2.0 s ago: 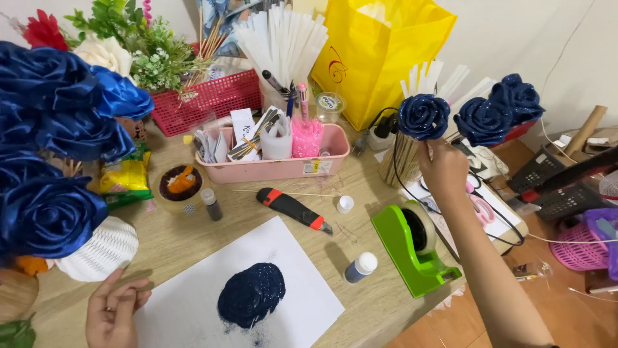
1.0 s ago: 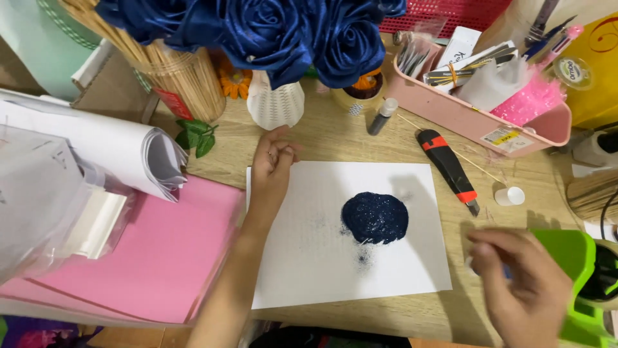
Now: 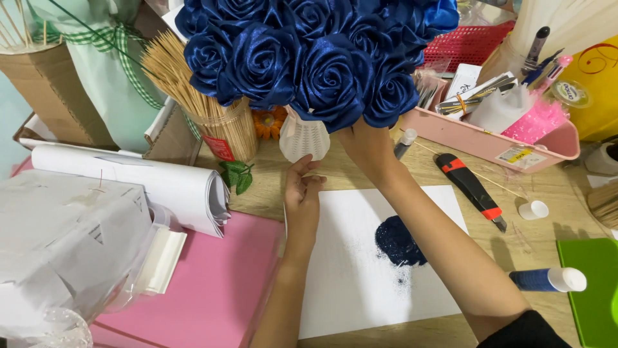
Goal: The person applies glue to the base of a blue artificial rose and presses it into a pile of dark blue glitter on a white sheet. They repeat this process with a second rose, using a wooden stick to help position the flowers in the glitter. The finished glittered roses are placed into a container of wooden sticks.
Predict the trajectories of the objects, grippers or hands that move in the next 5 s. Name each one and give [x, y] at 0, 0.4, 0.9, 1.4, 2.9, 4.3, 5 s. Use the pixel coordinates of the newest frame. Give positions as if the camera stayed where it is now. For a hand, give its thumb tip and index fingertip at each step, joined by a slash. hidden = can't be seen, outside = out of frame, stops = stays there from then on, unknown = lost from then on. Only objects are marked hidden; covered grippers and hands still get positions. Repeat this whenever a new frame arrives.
blue satin rose on a wooden stick: [390, 94] [429, 73] [512, 66] [543, 124] [462, 342] outside outside
white glue stick: [547, 280] [547, 280] [547, 280] [547, 280] [545, 283] outside outside
left hand: [316, 182]/[309, 157] [316, 182]/[311, 157] [315, 180]/[310, 157] [334, 182]/[335, 166] outside/[452, 316] outside/[454, 332] outside/[464, 336]
right hand: [347, 98]/[341, 96] [357, 105]/[366, 65] [386, 94]/[380, 97] [437, 222]/[423, 225] [569, 284]/[549, 292] outside/[533, 323] outside/[536, 334]

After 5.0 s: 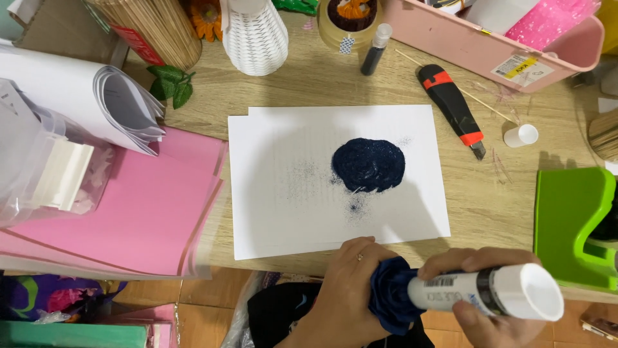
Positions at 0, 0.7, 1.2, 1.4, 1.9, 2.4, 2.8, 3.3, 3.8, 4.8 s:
blue satin rose on a wooden stick: [394, 295] [389, 285] [396, 282] [400, 283] [398, 278] [393, 272] [399, 266] [398, 265] [393, 266] [392, 303]
white glue stick: [485, 291] [455, 284] [459, 302] [466, 277] [471, 302] [452, 313] [424, 325] [428, 321] [426, 324] [444, 294]
left hand: [417, 313]/[398, 264] [414, 303]/[399, 257] [422, 305]/[403, 257] [417, 307]/[397, 265] [421, 303]/[399, 259] [411, 296]/[394, 256] [401, 289]/[392, 263] [406, 286]/[393, 258] [401, 285]/[386, 250] [419, 314]/[400, 270]
right hand: [459, 306]/[472, 265] [434, 301]/[451, 263] [434, 322]/[446, 281] [439, 289]/[456, 252] [443, 315]/[457, 278] [424, 334]/[431, 286] [431, 340]/[406, 307] [431, 328]/[422, 312] [431, 332]/[437, 320] [417, 314]/[434, 272]

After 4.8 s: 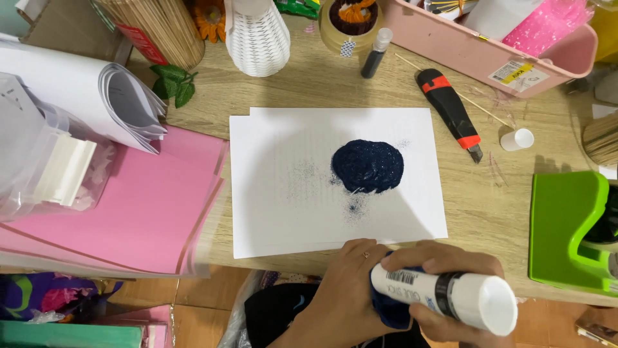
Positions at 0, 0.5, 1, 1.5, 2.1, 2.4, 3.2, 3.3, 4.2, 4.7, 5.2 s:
blue satin rose on a wooden stick: [391, 302] [391, 306] [388, 302] [395, 281] [400, 278] [387, 275] [387, 269] [390, 271] [389, 281] [392, 278] [396, 286]
white glue stick: [442, 293] [431, 280] [426, 276] [429, 231] [472, 247] [477, 242] [522, 273] [509, 261] [485, 282] [471, 315] [508, 277]
left hand: [418, 313]/[399, 270] [414, 315]/[411, 271] [417, 303]/[398, 261] [407, 289]/[396, 248] [411, 293]/[397, 253] [401, 288]/[388, 252] [404, 281]/[386, 246] [412, 286]/[390, 246] [415, 287]/[397, 262] [412, 291]/[397, 263] [405, 300]/[398, 261]
right hand: [415, 312]/[432, 270] [405, 300]/[414, 257] [401, 295]/[411, 253] [405, 241]/[418, 213] [454, 256]/[467, 226] [459, 248]/[463, 223] [503, 280]/[527, 255] [495, 268]/[522, 244] [463, 286]/[486, 259] [447, 331]/[460, 291] [494, 284]/[521, 261]

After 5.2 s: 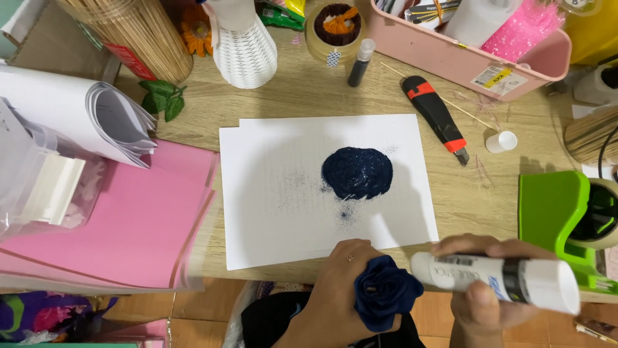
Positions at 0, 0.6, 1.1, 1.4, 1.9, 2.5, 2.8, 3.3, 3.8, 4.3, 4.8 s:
blue satin rose on a wooden stick: [386, 292] [386, 289] [389, 284] [385, 306] [391, 304] [393, 299] [392, 295] [389, 291] [379, 281] stops
white glue stick: [493, 278] [453, 276] [481, 298] [427, 288] [440, 275] [447, 255] [466, 252] [471, 259] [487, 275] [446, 330] [437, 318]
left hand: [396, 306]/[387, 267] [403, 300]/[389, 264] [405, 305]/[392, 266] [417, 315]/[406, 269] [406, 323]/[390, 276] [400, 312]/[394, 264] [401, 311]/[393, 272] [399, 305]/[391, 263] [393, 292]/[381, 263] [390, 279]/[383, 260] [396, 287]/[384, 256]
right hand: [480, 286]/[505, 262] [430, 286]/[445, 254] [455, 313]/[477, 276] [400, 301]/[411, 267] [423, 295]/[432, 256] [434, 271]/[443, 239] [452, 264]/[458, 235] [461, 271]/[466, 238] [477, 289]/[485, 254] [461, 343]/[435, 314] [416, 342]/[423, 297]

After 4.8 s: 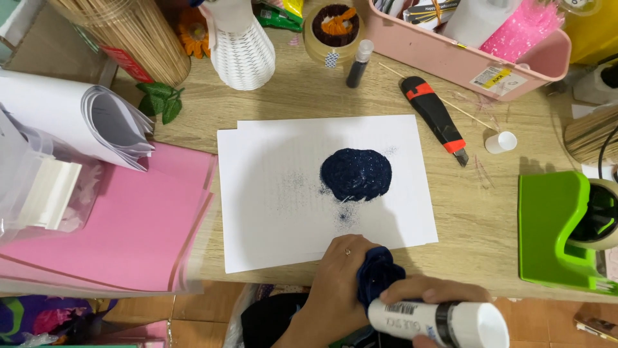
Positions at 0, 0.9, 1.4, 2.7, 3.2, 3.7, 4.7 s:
blue satin rose on a wooden stick: [380, 280] [382, 303] [354, 267] [257, 224] [236, 220] [286, 233] [350, 163]
white glue stick: [437, 322] [420, 285] [535, 216] [494, 200] [495, 193] stops
left hand: [396, 288]/[384, 257] [402, 290]/[384, 269] [379, 277]/[354, 234] [269, 224]/[276, 200] [228, 224]/[260, 191] [292, 253]/[315, 199] [239, 114]/[250, 109]
right hand: [417, 345]/[424, 299] [396, 300]/[415, 264] [569, 239]/[528, 202] [466, 205]/[486, 194] [482, 278]/[493, 277] [395, 274]/[390, 274] [423, 130]/[414, 146]

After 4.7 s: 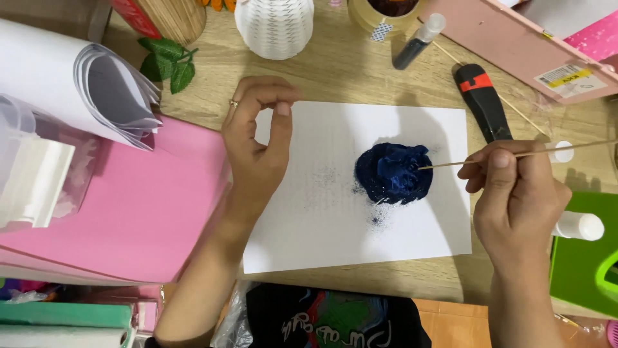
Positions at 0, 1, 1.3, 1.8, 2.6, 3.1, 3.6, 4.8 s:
blue satin rose on a wooden stick: [401, 170] [411, 169] [411, 173] [394, 169] [406, 176] [425, 178] [422, 172] [420, 164]
right hand: [506, 147]/[485, 162] [528, 140]/[509, 157] [505, 144]/[488, 162] [495, 139]/[474, 159] [500, 165]/[479, 174] [556, 244]/[501, 237] [493, 216]/[462, 232] [502, 254]/[491, 257]

